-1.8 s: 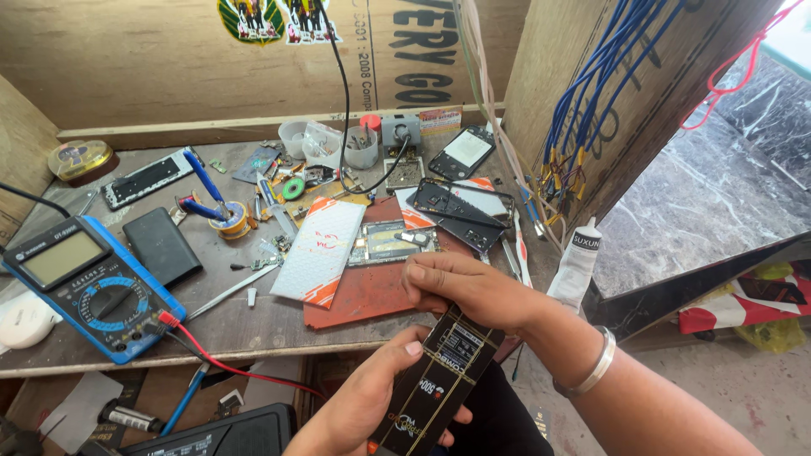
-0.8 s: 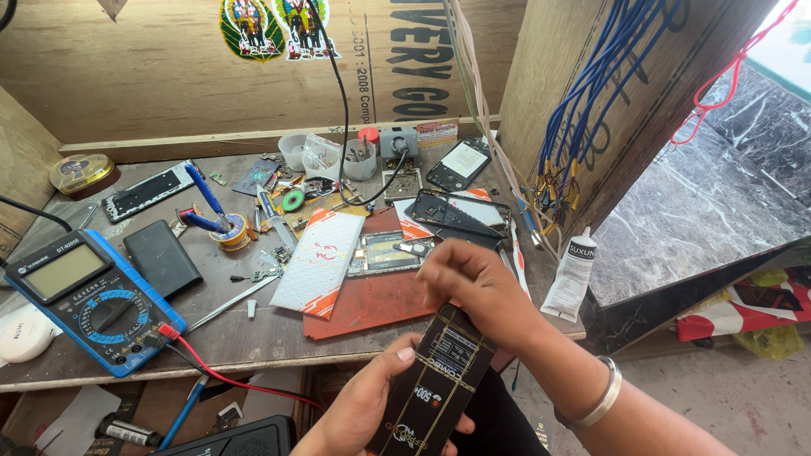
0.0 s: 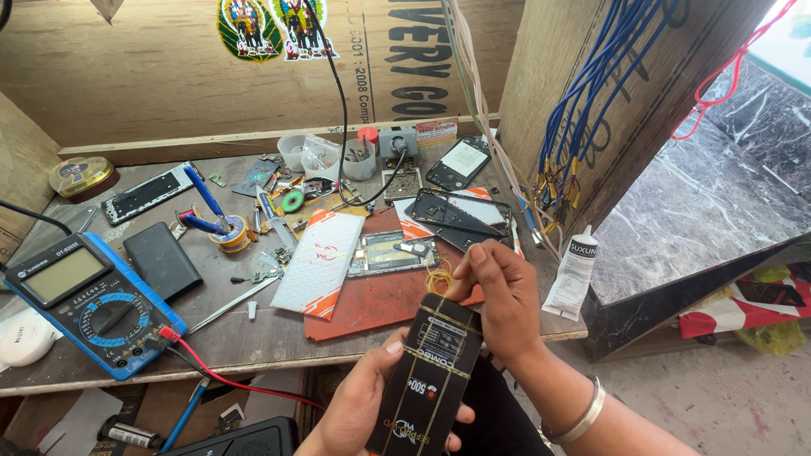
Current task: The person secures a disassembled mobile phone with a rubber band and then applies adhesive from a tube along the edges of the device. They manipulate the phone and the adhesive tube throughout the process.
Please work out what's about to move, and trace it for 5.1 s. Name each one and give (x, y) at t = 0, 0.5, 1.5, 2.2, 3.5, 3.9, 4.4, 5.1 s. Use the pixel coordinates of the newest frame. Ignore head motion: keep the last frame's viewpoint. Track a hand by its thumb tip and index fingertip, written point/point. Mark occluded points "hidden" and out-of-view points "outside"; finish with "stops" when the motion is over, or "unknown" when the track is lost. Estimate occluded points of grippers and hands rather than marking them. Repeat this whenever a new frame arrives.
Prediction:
black phone wrapped with rubber bands: (427, 379) (385, 316) (420, 369) (406, 342) (400, 348) (396, 346) (398, 350) (391, 346)
left hand: (398, 343)/(440, 331) (360, 314)/(381, 283) (413, 381)/(434, 331) (408, 357)/(416, 327) (391, 352)/(414, 311) (368, 332)/(409, 324) (383, 335)/(407, 319) (372, 332)/(399, 336)
right hand: (480, 249)/(459, 273) (458, 299)/(445, 296) (439, 349)/(425, 304) (425, 367)/(401, 327) (456, 273)/(448, 235) (447, 326)/(435, 285) (442, 320)/(420, 275) (472, 359)/(448, 340)

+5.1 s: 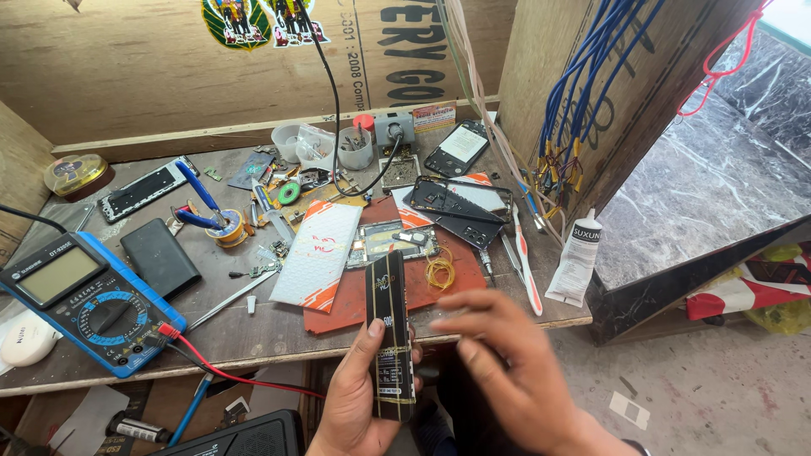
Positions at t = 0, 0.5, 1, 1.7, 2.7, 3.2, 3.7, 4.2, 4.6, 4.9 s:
black phone wrapped with rubber bands: (390, 336) (376, 310) (371, 275) (370, 282) (371, 286) (375, 288) stops
white adhesive tube: (577, 261) (577, 261) (597, 268) (463, 303) (404, 287) (396, 279) (391, 274) (402, 277) (409, 281) (413, 284)
left hand: (371, 323)/(399, 325) (367, 308)/(372, 289) (362, 276)/(365, 260) (364, 282)/(370, 269) (371, 280)/(378, 258) (382, 283)/(378, 258) stops
right hand: (471, 347)/(447, 328) (565, 254)/(608, 226) (603, 272)/(606, 263) (488, 322)/(497, 303) (431, 296)/(440, 278) (425, 286)/(433, 270) (418, 278)/(426, 263) (429, 287)/(437, 270) (435, 290)/(442, 276) (440, 293)/(448, 279)

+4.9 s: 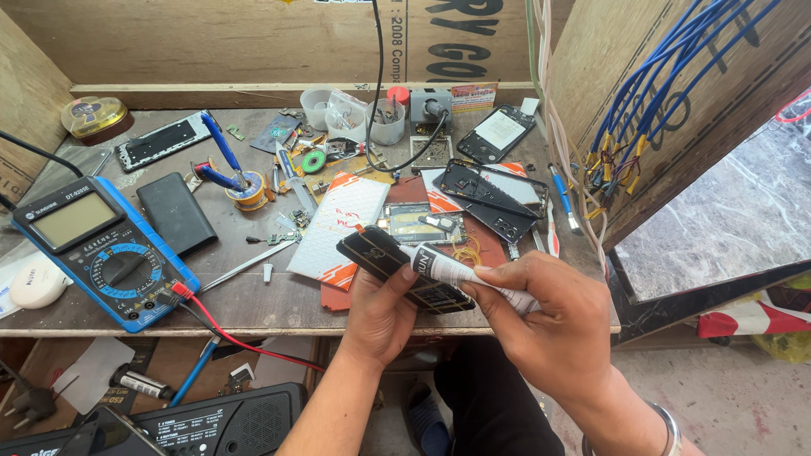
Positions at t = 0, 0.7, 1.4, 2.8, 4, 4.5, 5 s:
white adhesive tube: (470, 277) (481, 287) (493, 297) (571, 285) (596, 281) stops
left hand: (411, 268)/(409, 239) (412, 269)/(409, 250) (409, 268)/(406, 256) (392, 256)/(397, 253) (409, 248)/(407, 229) (420, 255)/(420, 234) (416, 255)/(420, 243)
right hand: (474, 285)/(485, 272) (486, 293)/(496, 282) (497, 304)/(507, 293) (577, 308)/(580, 275) (436, 327)/(437, 267) (421, 289)/(430, 227) (430, 299)/(432, 247)

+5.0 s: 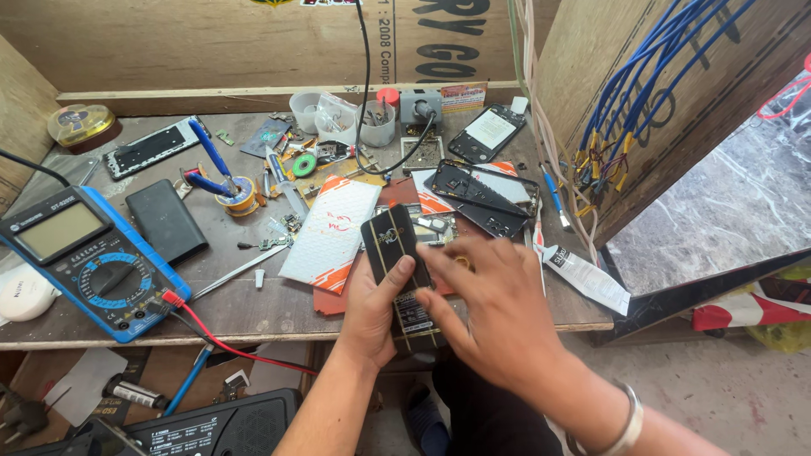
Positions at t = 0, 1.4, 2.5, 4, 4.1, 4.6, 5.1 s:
black phone wrapped with rubber bands: (403, 280) (396, 278) (401, 278) (451, 296) (447, 295) (444, 296) (452, 297)
left hand: (408, 257)/(412, 245) (393, 254)/(400, 252) (406, 259)/(405, 244) (442, 294)/(455, 256) (437, 292)/(451, 246) (436, 292)/(451, 244) (446, 308)/(443, 250)
right hand: (422, 301)/(423, 249) (472, 330)/(474, 314) (468, 327)/(475, 299) (499, 238)/(479, 216) (494, 245)/(473, 220) (488, 255)/(470, 224) (494, 278)/(478, 242)

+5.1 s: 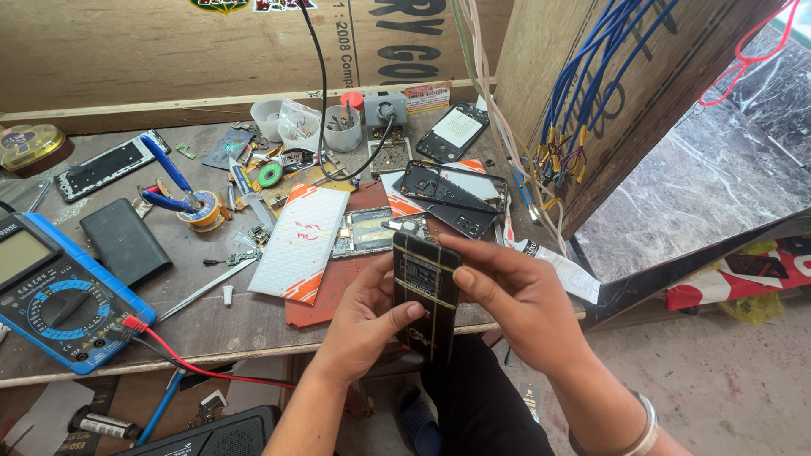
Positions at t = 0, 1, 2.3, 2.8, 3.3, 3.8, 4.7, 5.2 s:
white adhesive tube: (564, 271) (564, 271) (566, 321) (570, 318) (558, 314) (563, 315) (574, 318) (623, 281)
left hand: (419, 310)/(414, 251) (410, 310)/(404, 286) (423, 314)/(418, 291) (423, 313)/(421, 291) (422, 313)/(421, 289) (422, 313)/(421, 290) (422, 314)/(420, 290) (418, 311)/(416, 284)
right hand: (463, 277)/(446, 242) (556, 261)/(572, 236) (573, 327)/(593, 315) (577, 331)/(596, 311) (575, 328)/(583, 311) (577, 331)/(587, 317) (589, 331)/(600, 318) (631, 302)/(665, 289)

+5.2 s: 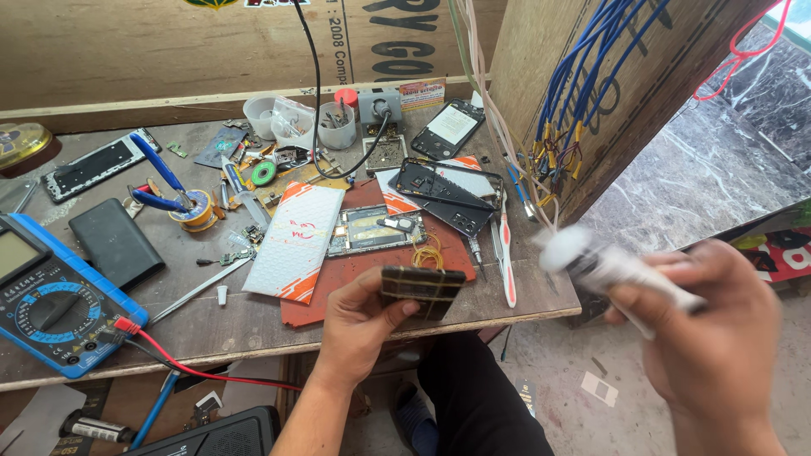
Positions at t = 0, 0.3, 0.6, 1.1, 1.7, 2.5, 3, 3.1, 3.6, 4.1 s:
white adhesive tube: (618, 276) (576, 328) (525, 305) (510, 299) (536, 308) (525, 315) (517, 335) (526, 338) (552, 337) (537, 298)
left hand: (414, 308)/(413, 281) (408, 305)/(403, 261) (410, 308)/(408, 264) (415, 314)/(417, 268) (410, 312)/(412, 269) (413, 313)/(412, 272) (413, 314)/(412, 272) (415, 313)/(413, 271) (415, 301)/(408, 273) (418, 305)/(415, 276)
right hand: (627, 297)/(660, 283) (582, 324)/(556, 260) (512, 320)/(477, 256) (501, 314)/(464, 254) (514, 324)/(488, 260) (506, 328)/(475, 264) (500, 345)/(472, 263) (511, 350)/(486, 278) (562, 326)/(542, 288) (533, 306)/(547, 268)

